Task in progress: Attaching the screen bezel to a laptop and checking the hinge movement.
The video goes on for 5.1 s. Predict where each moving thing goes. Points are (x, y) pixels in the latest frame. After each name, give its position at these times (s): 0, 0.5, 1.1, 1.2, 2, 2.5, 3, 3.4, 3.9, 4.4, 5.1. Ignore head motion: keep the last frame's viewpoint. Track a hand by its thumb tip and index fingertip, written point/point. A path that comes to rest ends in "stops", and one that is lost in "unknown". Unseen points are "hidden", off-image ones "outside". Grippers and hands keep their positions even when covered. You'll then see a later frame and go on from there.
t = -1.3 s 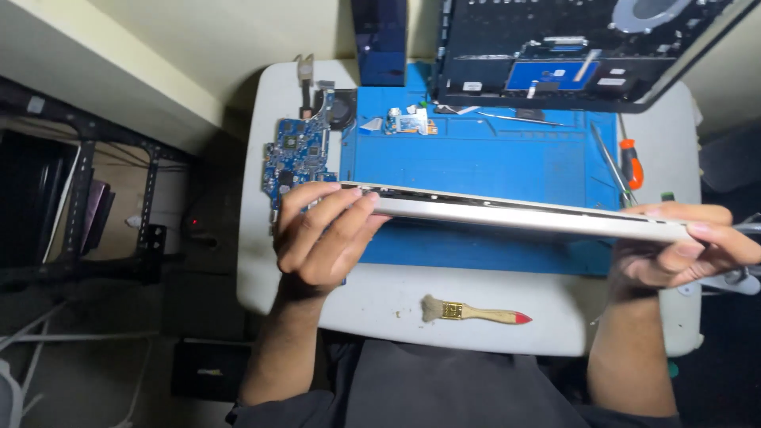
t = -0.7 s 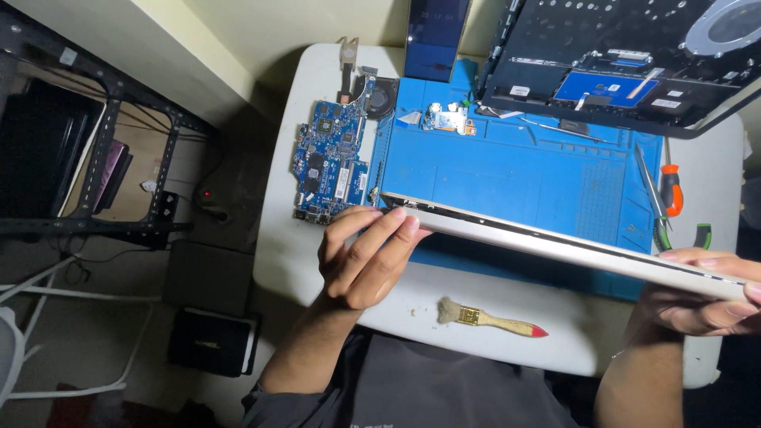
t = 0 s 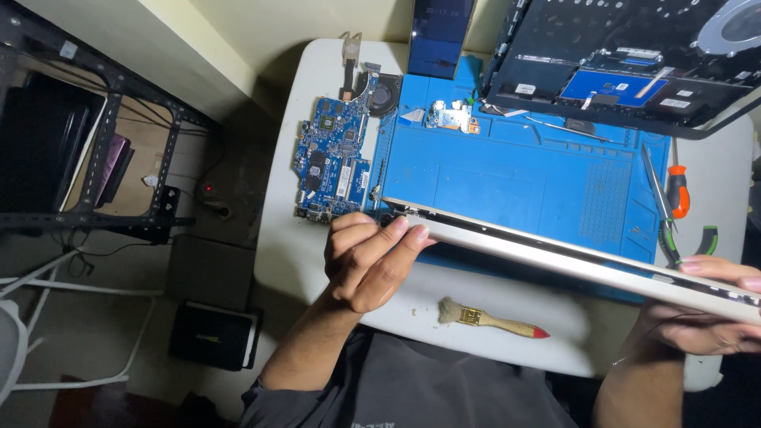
silver laptop screen assembly with bezel: (577, 263) (578, 262) (580, 266) (580, 270) (575, 272) (573, 226) (538, 210) (586, 234) (549, 245) (516, 236) (511, 236)
left hand: (429, 231)/(424, 229) (425, 227)/(420, 223) (418, 230)/(416, 231) (422, 236)/(414, 234) (419, 238)/(410, 239) (416, 194)/(426, 173) (430, 167)/(438, 151) (422, 200)/(430, 177) (427, 256)/(418, 214) (425, 267)/(415, 232) (423, 276)/(415, 254)
right hand: (755, 329)/(741, 278) (745, 340)/(752, 288) (743, 335)/(740, 281) (748, 342)/(742, 286) (750, 355)/(727, 295) outside/(739, 254) (716, 219)/(713, 202) (465, 207)/(446, 193) (476, 249)/(451, 250) (466, 277)/(452, 275) (464, 305)/(453, 303)

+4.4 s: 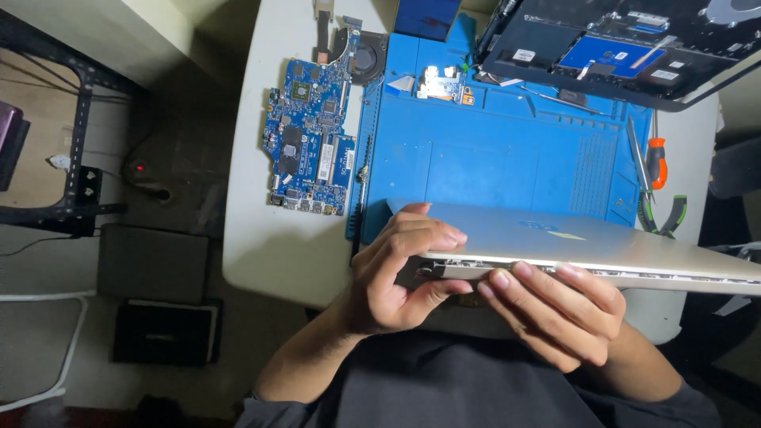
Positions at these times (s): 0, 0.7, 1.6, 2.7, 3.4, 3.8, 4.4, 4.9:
silver laptop screen assembly with bezel: (568, 247) (551, 243) (548, 243) (556, 238) (555, 237) (556, 239) (564, 238) (585, 240)
left hand: (466, 289)/(449, 246) (457, 294)/(447, 269) (460, 304)/(446, 269) (469, 301)/(448, 256) (471, 296)/(448, 254) (473, 296)/(448, 257) (474, 293)/(445, 246) (469, 279)/(444, 245)
right hand: (500, 289)/(484, 287) (492, 316)/(480, 314) (506, 323)/(482, 314) (496, 303)/(486, 300) (496, 293)/(487, 296) (499, 290)/(488, 294) (506, 294)/(490, 287) (594, 282)/(587, 281)

